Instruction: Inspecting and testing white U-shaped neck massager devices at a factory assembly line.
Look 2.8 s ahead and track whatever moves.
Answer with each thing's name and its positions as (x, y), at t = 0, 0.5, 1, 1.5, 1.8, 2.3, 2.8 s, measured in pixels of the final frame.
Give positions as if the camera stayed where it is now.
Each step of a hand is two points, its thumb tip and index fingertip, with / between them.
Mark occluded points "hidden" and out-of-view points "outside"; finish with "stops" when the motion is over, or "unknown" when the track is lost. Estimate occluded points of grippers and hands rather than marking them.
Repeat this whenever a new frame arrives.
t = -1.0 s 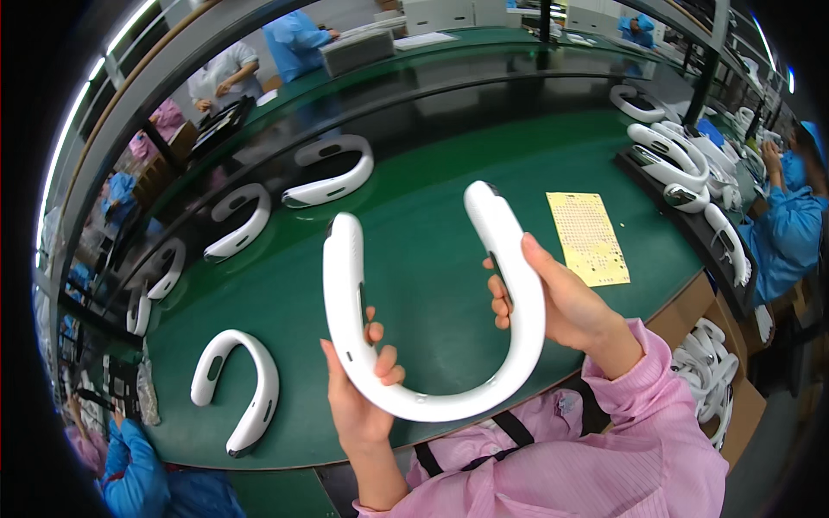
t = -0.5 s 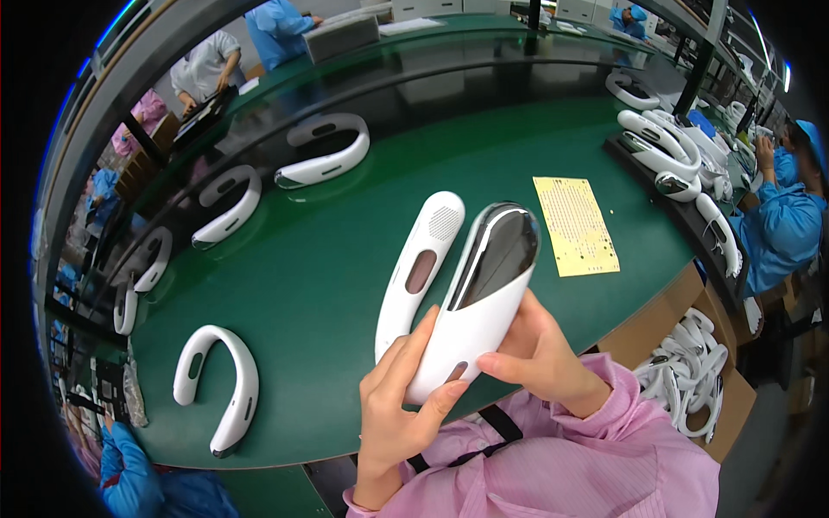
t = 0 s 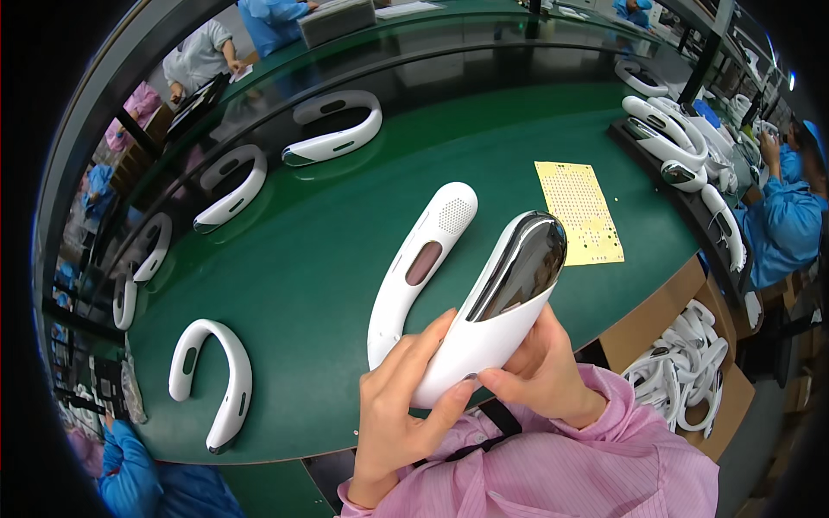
white U-shaped neck massager: (453, 352) (447, 361) (438, 371) (429, 388) (425, 387) (435, 351) (491, 251)
left hand: (469, 382)/(448, 313) (455, 392)/(433, 332) (445, 405)/(420, 345) (453, 419)/(419, 357) (456, 422)/(422, 363) (473, 390)/(474, 320) (463, 356)/(448, 283)
right hand: (481, 380)/(493, 281) (465, 400)/(482, 301) (456, 413)/(476, 303) (448, 434)/(471, 324) (448, 441)/(465, 337) (527, 351)/(591, 235) (517, 371)/(508, 310)

